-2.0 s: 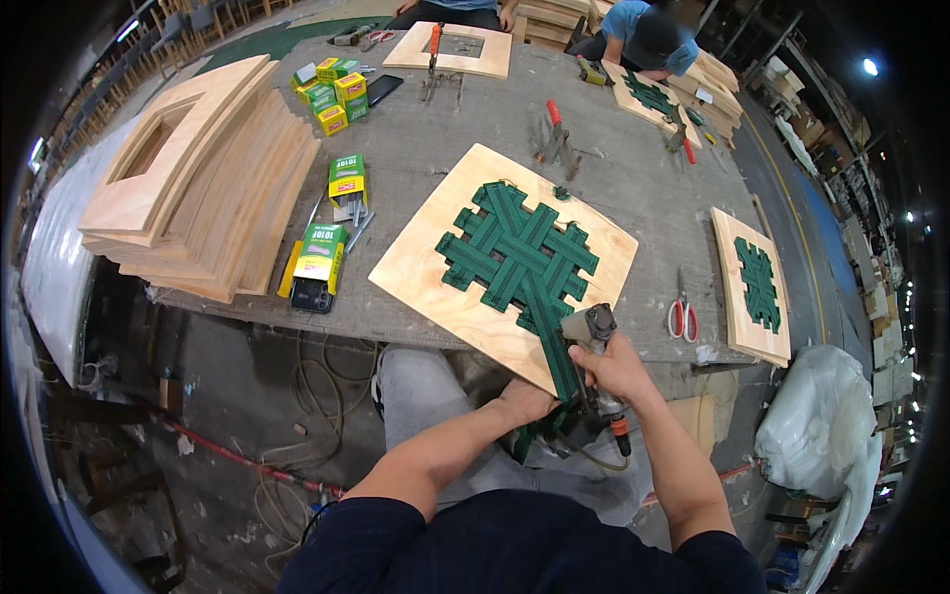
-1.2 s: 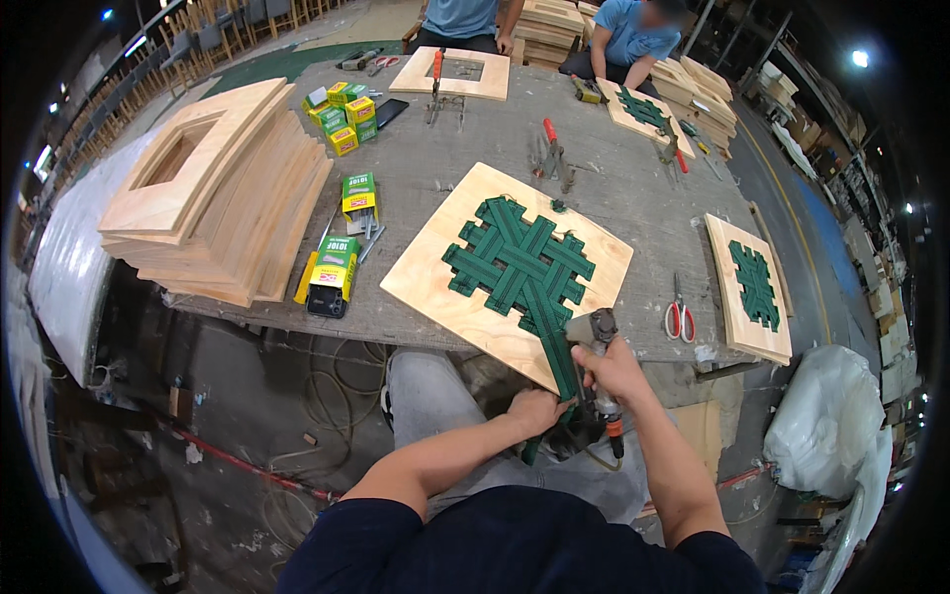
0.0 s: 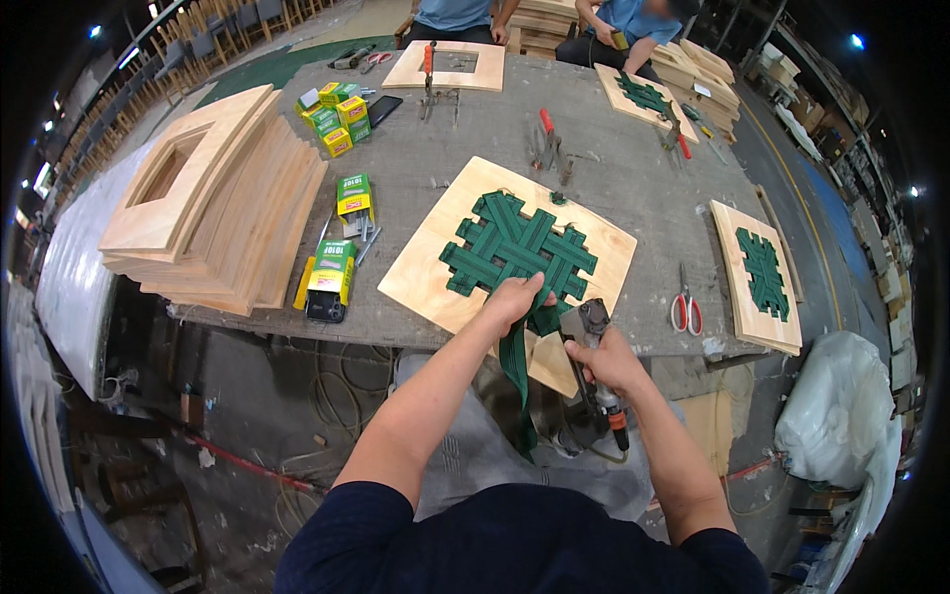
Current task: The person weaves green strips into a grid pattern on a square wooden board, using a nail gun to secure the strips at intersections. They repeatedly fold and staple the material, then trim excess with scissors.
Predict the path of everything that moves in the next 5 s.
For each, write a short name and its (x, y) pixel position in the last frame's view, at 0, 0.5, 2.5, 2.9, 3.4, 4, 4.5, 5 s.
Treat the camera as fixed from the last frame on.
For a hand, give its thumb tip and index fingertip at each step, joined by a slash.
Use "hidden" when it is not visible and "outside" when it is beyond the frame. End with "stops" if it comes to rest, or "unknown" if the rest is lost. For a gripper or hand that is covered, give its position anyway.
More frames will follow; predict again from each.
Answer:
long green webbing strip: (514, 353) (515, 355) (528, 397) (520, 357) (524, 356) (531, 355) (490, 414) (500, 367)
pneumatic staple gun: (595, 361) (584, 365) (658, 297) stops
red and white scissors: (684, 304) (684, 304) (690, 343) (654, 357) (590, 335) (574, 335) (689, 310) (701, 312)
left hand: (541, 272)/(552, 295) (542, 273)/(553, 299) (559, 338)/(538, 345) (538, 301)/(534, 318) (542, 286)/(545, 311) (546, 293)/(549, 318) (489, 395)/(506, 383) (504, 318)/(513, 316)
right hand: (567, 346)/(576, 335) (557, 354)/(567, 338) (687, 340)/(693, 329) (647, 365)/(660, 341) (592, 353)/(592, 321) (577, 348)/(572, 323) (687, 309)/(703, 300) (650, 306)/(666, 302)

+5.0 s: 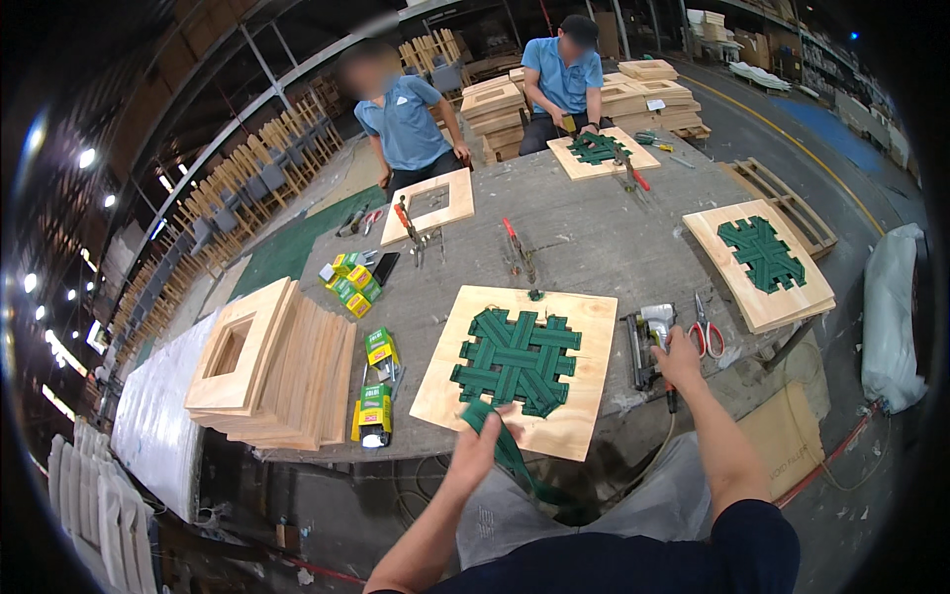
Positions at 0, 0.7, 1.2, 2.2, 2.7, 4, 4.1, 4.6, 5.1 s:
long green webbing strip: (506, 450) (500, 420) (497, 412) (507, 424) (481, 427) (529, 484) (537, 484) (563, 484) (561, 487)
red-handled toggle clamp: (518, 252) (518, 252) (527, 260) (512, 230) stops
left hand: (494, 412)/(511, 407) (496, 365)/(491, 354) (494, 371)/(492, 345) (496, 354)/(491, 348) (456, 392)/(463, 381) (502, 449)/(509, 433) (510, 445)/(519, 431) (553, 442)/(566, 448) (553, 443)/(567, 450)
right hand: (655, 348)/(670, 338) (589, 256)/(593, 253) (499, 232)/(508, 226) (619, 414)/(623, 419) (589, 431)/(575, 436) (629, 289)/(611, 293) (606, 311)/(603, 304) (631, 426)/(639, 401) (627, 415)/(634, 403)

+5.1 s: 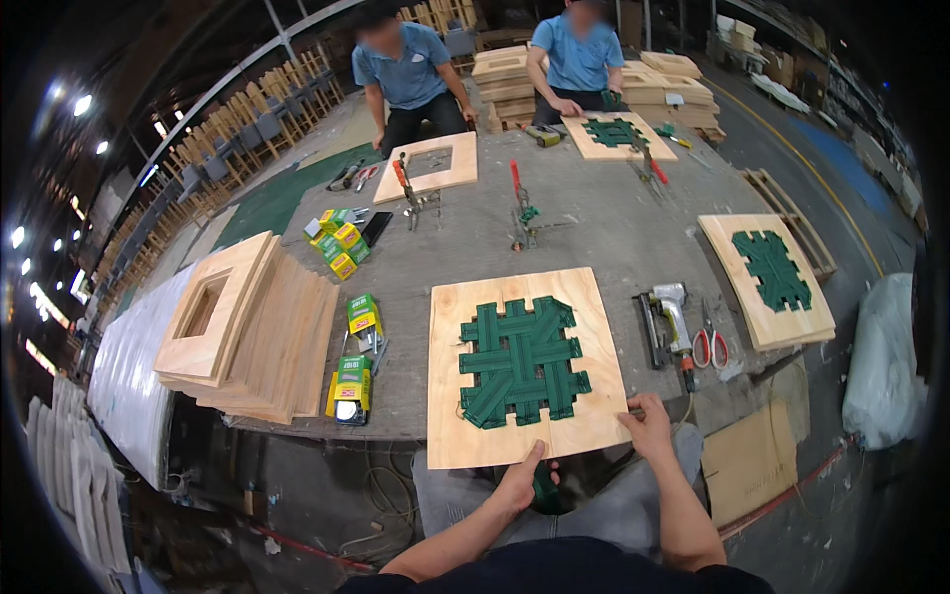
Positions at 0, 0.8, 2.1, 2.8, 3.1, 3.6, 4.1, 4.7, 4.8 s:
long green webbing strip: (545, 484) (476, 493) (511, 506) (513, 431) (517, 430) (513, 424) (508, 407) (512, 419) (514, 429)
red-handled toggle clamp: (521, 205) (521, 205) (521, 205) (521, 205) (521, 205) (521, 205) (529, 245) (522, 228) (522, 228)
left hand: (540, 438)/(553, 444) (442, 458)/(457, 463) (500, 472)/(515, 476) (507, 373)/(506, 349) (500, 338)/(498, 320) (498, 350)/(499, 318) (493, 367)/(499, 327) (499, 346)/(499, 321) (499, 343)/(499, 320)
right hand: (619, 414)/(627, 402) (615, 440)/(624, 416) (628, 409)/(634, 386) (635, 455)/(645, 429) (624, 435)/(622, 420) (512, 171)/(514, 157) (486, 199)/(501, 198) (598, 334)/(595, 323) (592, 403)/(592, 385)

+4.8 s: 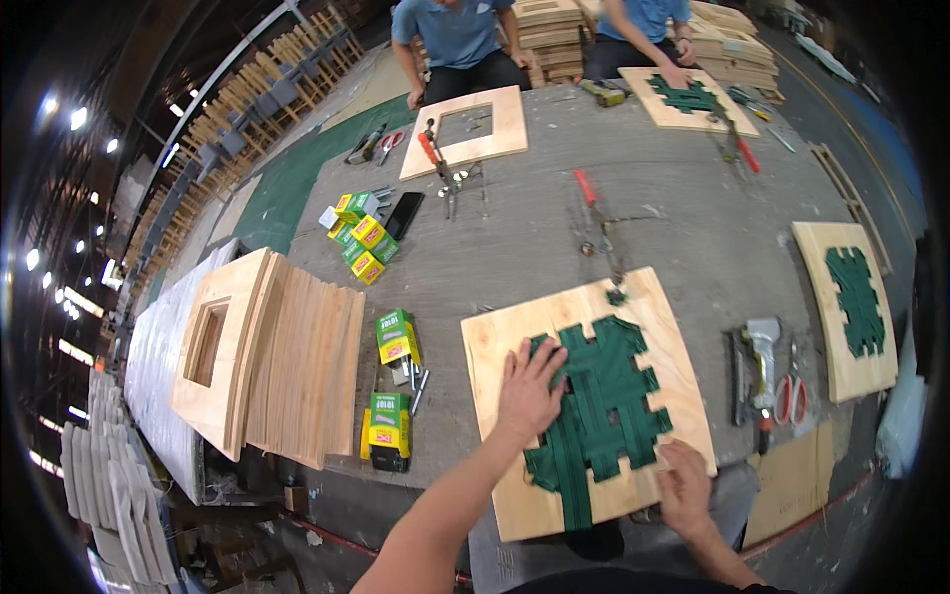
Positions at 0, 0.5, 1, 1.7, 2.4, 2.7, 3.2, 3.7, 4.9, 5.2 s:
long green webbing strip: (573, 483) (544, 513) (544, 531) (555, 533) (641, 468) (645, 440) (667, 441) (640, 400) (637, 410) (638, 401)
left hand: (563, 376)/(564, 348) (552, 497)/(564, 486) (556, 523)/(552, 499) (571, 530)/(583, 504) (576, 418)/(575, 403) (590, 389)/(575, 382) (598, 393)/(583, 386) (558, 369)/(557, 364) stops
right hand: (663, 465)/(667, 443) (657, 503)/(663, 483) (687, 477)/(710, 445) (651, 514)/(670, 474) (682, 502)/(688, 477) (707, 464)/(723, 435) (585, 426)/(580, 419) (625, 369)/(602, 403) (576, 367)/(584, 394) (586, 361)/(568, 389)

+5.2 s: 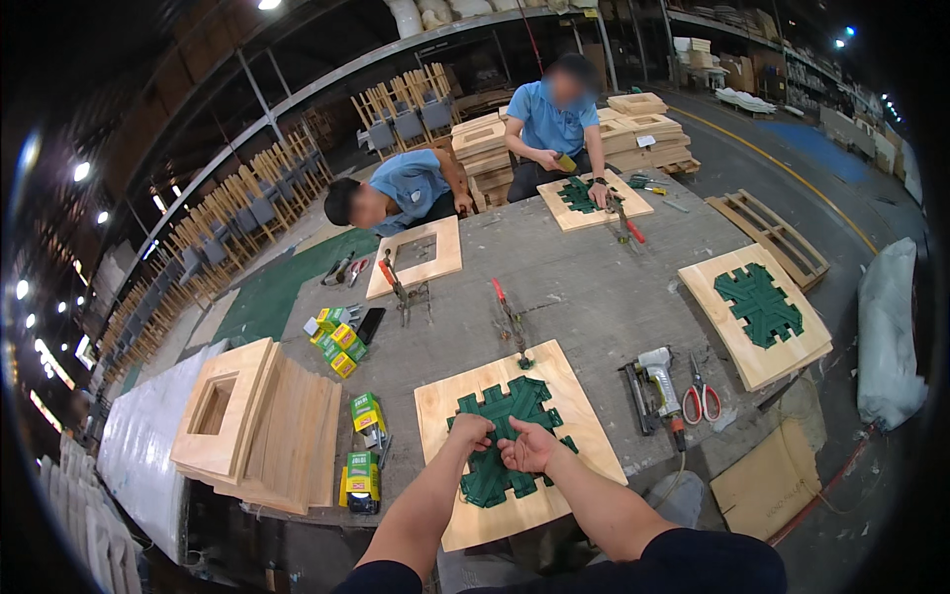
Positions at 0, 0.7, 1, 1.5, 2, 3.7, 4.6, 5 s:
long green webbing strip: (564, 444) (581, 472) (574, 465) (562, 466) (581, 466) (553, 453) stops
left hand: (495, 425)/(495, 426) (491, 427)/(491, 432) (495, 424)/(494, 427) (474, 411)/(467, 410) (484, 415)/(471, 392) (476, 411)/(479, 417) (456, 417)/(452, 417) (455, 414)/(452, 415)
right hand: (510, 415)/(498, 437) (526, 452)/(522, 457) (611, 500)/(619, 495) (583, 494)/(582, 488) (613, 484)/(616, 484) (489, 413)/(483, 404) (463, 406)/(463, 403) (464, 403)/(469, 399)

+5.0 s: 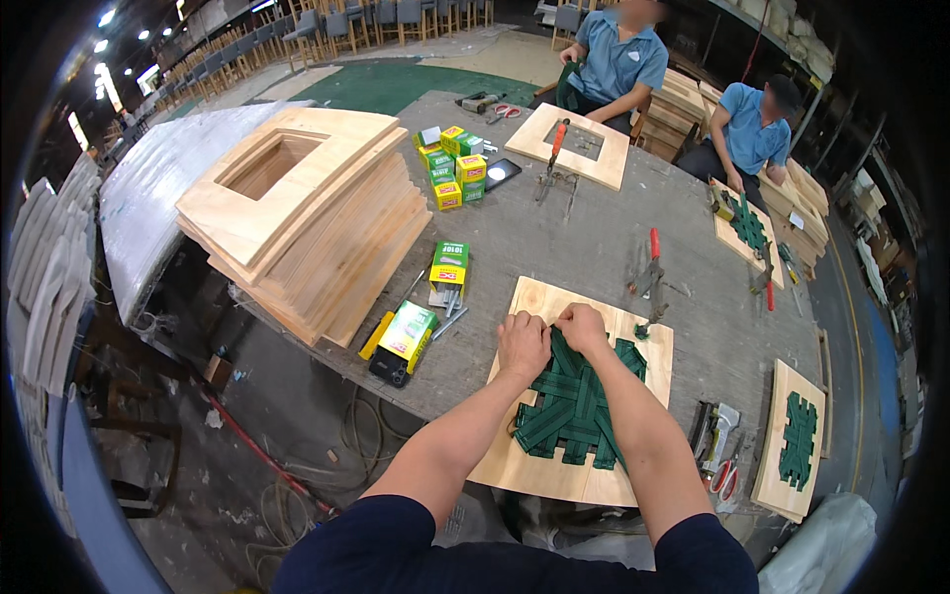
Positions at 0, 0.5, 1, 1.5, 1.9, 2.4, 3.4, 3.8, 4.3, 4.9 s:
long green webbing strip: (606, 423) (599, 420) (617, 447) (626, 453) stops
pneumatic staple gun: (717, 438) (717, 438) (717, 438) (720, 436) (671, 365) (589, 338) (583, 345) (591, 339) (676, 396) (704, 447)
left hand: (549, 329)/(543, 327) (549, 347)/(548, 324) (534, 346)/(532, 321) (554, 346)/(550, 320) (553, 348)/(548, 323) (556, 349)/(550, 325) (553, 354)/(549, 348) (552, 353)/(551, 343) (553, 349)/(551, 345) (533, 452)/(531, 428)
right hand: (557, 322)/(563, 320) (554, 316)/(558, 314) (665, 365)/(664, 367) (721, 425)/(730, 420) (664, 339)/(667, 335) (566, 323)/(575, 323) (560, 336)/(567, 333) (567, 329)/(575, 324) (670, 364)/(672, 363) (708, 423)/(709, 433)

